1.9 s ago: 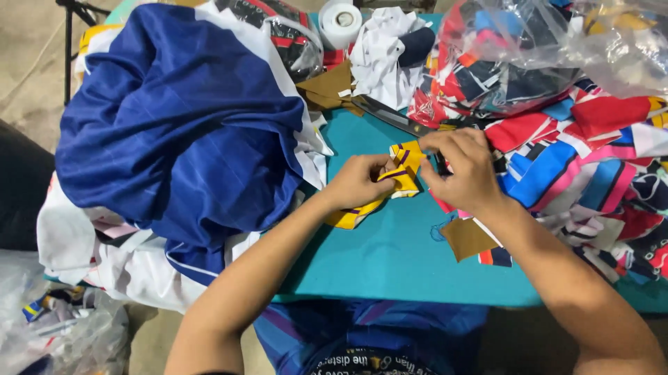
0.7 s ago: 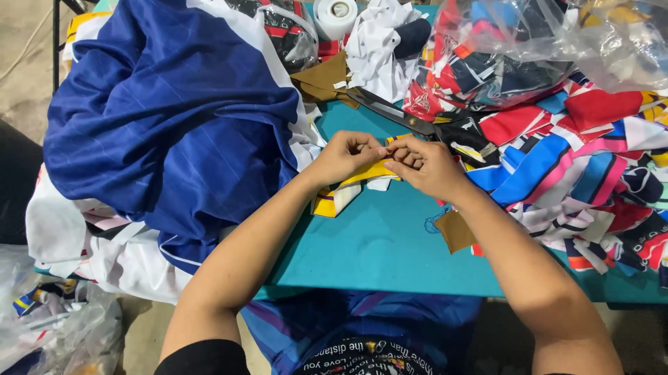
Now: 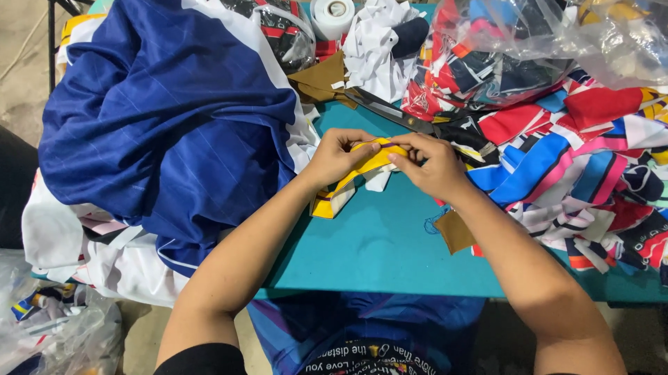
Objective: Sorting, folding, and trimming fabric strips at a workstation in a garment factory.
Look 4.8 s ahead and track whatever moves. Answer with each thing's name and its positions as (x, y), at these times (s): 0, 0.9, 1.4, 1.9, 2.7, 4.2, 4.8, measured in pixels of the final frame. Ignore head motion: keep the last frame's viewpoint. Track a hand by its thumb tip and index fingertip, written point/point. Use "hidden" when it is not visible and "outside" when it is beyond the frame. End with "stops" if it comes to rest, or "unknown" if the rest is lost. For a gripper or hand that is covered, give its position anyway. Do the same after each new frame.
yellow fabric strip with purple stripe and white backing: (372, 161) (378, 138) (399, 155) (399, 151) (393, 162) (407, 145) (391, 149)
left hand: (376, 145)/(385, 144) (356, 122)/(361, 121) (388, 160)/(393, 144) (377, 145)/(388, 113) (380, 146)/(384, 127) (393, 148)/(359, 96) (368, 133)/(372, 119)
right hand: (394, 156)/(391, 143) (399, 152)/(405, 147) (393, 172)/(396, 159) (405, 154)/(393, 148) (393, 165)/(379, 154) (401, 122)/(392, 103) (393, 154)/(378, 135)

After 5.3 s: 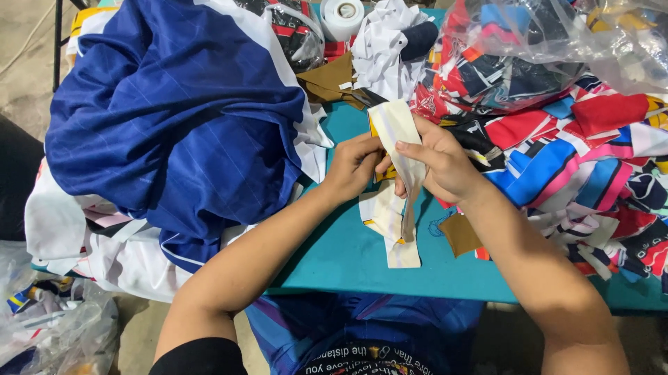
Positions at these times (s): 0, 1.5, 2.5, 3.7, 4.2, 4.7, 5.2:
yellow fabric strip with purple stripe and white backing: (397, 141) (379, 151) (376, 154) (381, 156) (409, 130) (393, 154) (374, 145)
left hand: (375, 142)/(390, 151) (365, 132)/(339, 100) (352, 124)/(323, 96) (351, 125)/(332, 108) (361, 121)/(341, 109) (373, 140)/(372, 112) (344, 134)/(338, 118)
right hand: (395, 145)/(381, 120) (381, 162)/(381, 160) (383, 166)/(389, 166) (399, 172)/(389, 170) (416, 141)/(406, 131) (398, 155)/(385, 145) (402, 158)/(392, 154)

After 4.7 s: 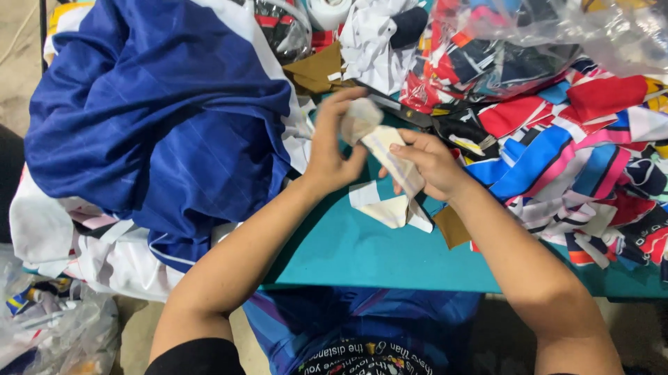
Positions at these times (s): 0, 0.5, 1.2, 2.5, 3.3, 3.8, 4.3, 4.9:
yellow fabric strip with purple stripe and white backing: (384, 148) (366, 139) (392, 157) (376, 139) (388, 163) (383, 154) (369, 133) (387, 136)
left hand: (363, 135)/(361, 105) (335, 128)/(328, 112) (369, 148)/(395, 123) (363, 129)/(365, 123) (372, 136)/(372, 129) (345, 103)/(345, 100) (184, 19)/(186, 22) (354, 139)/(369, 120)
right hand: (390, 149)/(377, 139) (394, 152)/(384, 148) (393, 148)/(386, 149) (392, 155)/(390, 128) (423, 190)/(414, 177) (423, 137)/(417, 127) (602, 140)/(618, 116) (597, 153)/(565, 153)

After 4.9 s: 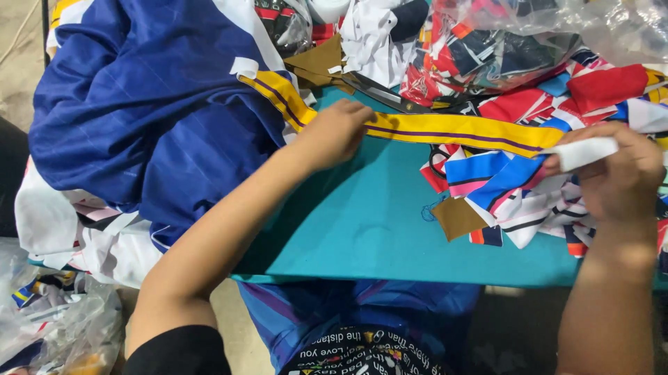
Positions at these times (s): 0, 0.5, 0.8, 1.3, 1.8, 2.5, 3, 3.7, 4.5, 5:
yellow fabric strip with purple stripe and white backing: (391, 126) (405, 101) (454, 155) (432, 115) (467, 106) (418, 100) (413, 117) (415, 156) (375, 119) (366, 78)
left hand: (358, 130)/(373, 110) (389, 100)/(394, 90) (437, 149)/(454, 138) (369, 94)/(385, 84) (442, 184)/(443, 200) (373, 96)/(399, 86) (401, 83)/(409, 76) (420, 145)/(419, 103) (352, 75)/(365, 77) outside
right hand: (604, 141)/(571, 142) (467, 184)/(451, 171) (456, 152)/(444, 113) (453, 144)/(431, 124) outside (427, 91)/(404, 90) (414, 127)/(408, 109) (420, 113)/(417, 121) (386, 142)/(386, 113) (422, 155)/(424, 173)

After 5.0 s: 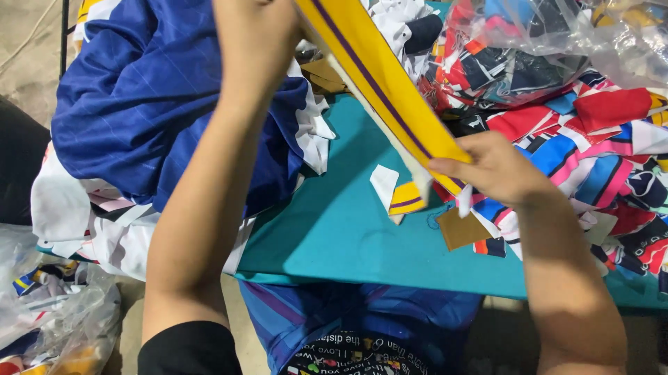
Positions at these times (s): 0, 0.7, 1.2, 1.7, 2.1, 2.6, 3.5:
yellow fabric strip with purple stripe and white backing: (381, 89) (403, 150) (390, 151) (386, 158) (388, 153) (399, 159) (396, 160)
left hand: (303, 7)/(319, 1) (411, 163)/(416, 128) (390, 148)/(391, 141) (392, 151)/(393, 151) (394, 139)/(391, 132) (406, 157)/(409, 137) (384, 142)/(396, 139)
right hand: (431, 165)/(431, 182) (410, 169)/(405, 172) (401, 160)/(395, 162) (403, 157)/(398, 168) (409, 146)/(405, 162) (413, 136)/(399, 138) (407, 155)/(408, 142)

